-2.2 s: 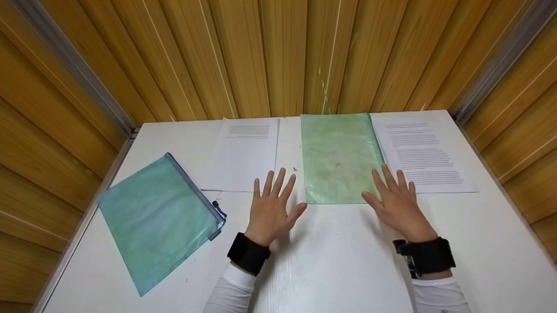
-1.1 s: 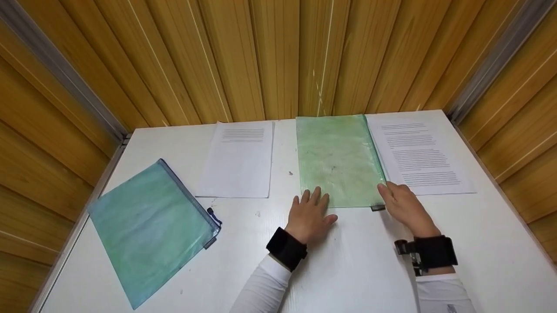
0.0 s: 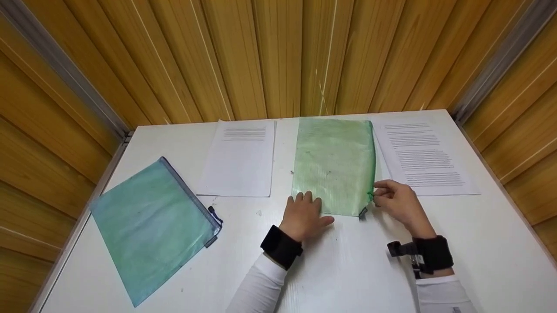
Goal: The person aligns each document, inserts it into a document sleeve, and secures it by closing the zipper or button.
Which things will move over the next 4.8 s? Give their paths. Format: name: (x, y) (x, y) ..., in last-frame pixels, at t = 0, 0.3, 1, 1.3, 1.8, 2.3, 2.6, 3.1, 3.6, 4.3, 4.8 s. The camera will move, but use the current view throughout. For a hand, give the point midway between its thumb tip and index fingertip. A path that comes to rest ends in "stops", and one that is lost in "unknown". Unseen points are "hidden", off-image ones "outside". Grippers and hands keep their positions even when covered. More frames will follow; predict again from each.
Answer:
light green mesh zipper sleeve: (333, 166) (323, 164) (324, 167) (325, 169) (327, 175) (325, 179) (322, 184) (322, 186) stops
left hand: (329, 216) (346, 219) (351, 207) (350, 201) (353, 201) (350, 201) (342, 206) (342, 212) (343, 212) (335, 210) (334, 208)
right hand: (379, 196) (364, 199) (361, 198) (363, 199) (361, 209) (352, 212) (348, 216) stops

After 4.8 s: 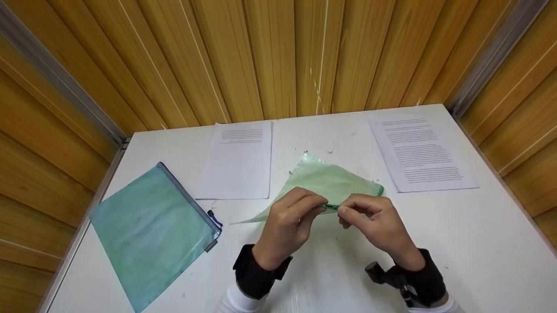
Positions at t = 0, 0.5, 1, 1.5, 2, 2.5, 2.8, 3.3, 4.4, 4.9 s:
light green mesh zipper sleeve: (319, 190) (320, 190) (319, 190) (317, 192) (317, 193) (315, 193) (315, 193) (312, 195) stops
left hand: (332, 208) (325, 203) (324, 202) (317, 199) (315, 198) (310, 196) (307, 194) (301, 191) (294, 188) (290, 186)
right hand: (344, 217) (346, 214) (345, 215) (345, 212) (345, 212) (346, 211) (347, 210) (350, 209) (354, 204) (358, 202)

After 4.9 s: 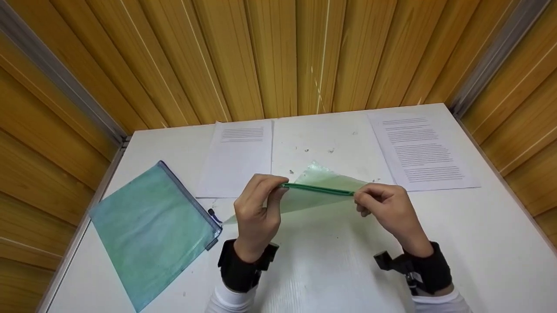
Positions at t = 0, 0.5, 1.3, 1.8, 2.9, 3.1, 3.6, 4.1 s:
light green mesh zipper sleeve: (310, 194) (309, 194) (306, 194) (304, 194) (300, 195) stops
left hand: (292, 185) (291, 184) (284, 181) (277, 181) (270, 179) (270, 179) (264, 177) (263, 177)
right hand: (359, 201) (359, 201) (362, 199) (365, 198) (372, 195) (372, 195) (378, 193) (378, 192)

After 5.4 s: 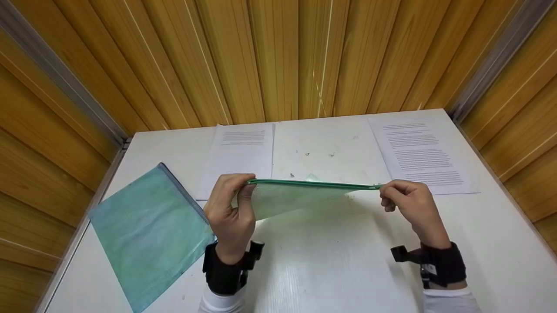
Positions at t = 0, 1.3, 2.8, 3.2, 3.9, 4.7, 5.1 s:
left hand: (258, 179) (248, 179) (252, 178) (252, 178) (258, 179) (284, 190) (275, 180)
right hand: (385, 195) (390, 193) (390, 197) (392, 194) (385, 187) (348, 212) (358, 203)

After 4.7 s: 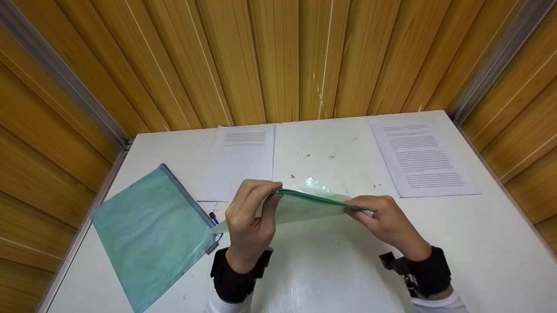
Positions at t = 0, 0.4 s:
light green mesh zipper sleeve: (303, 206) (305, 193)
left hand: (285, 190) (276, 180)
right hand: (349, 213) (358, 204)

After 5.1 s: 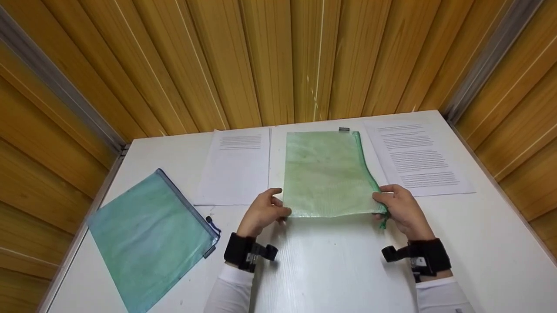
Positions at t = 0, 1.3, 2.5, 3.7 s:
white document with full-page text: (415, 157) (415, 157) (415, 157) (420, 179)
left hand: (291, 204) (296, 207) (334, 208) (402, 206)
right hand: (380, 196) (385, 199) (406, 193) (421, 201)

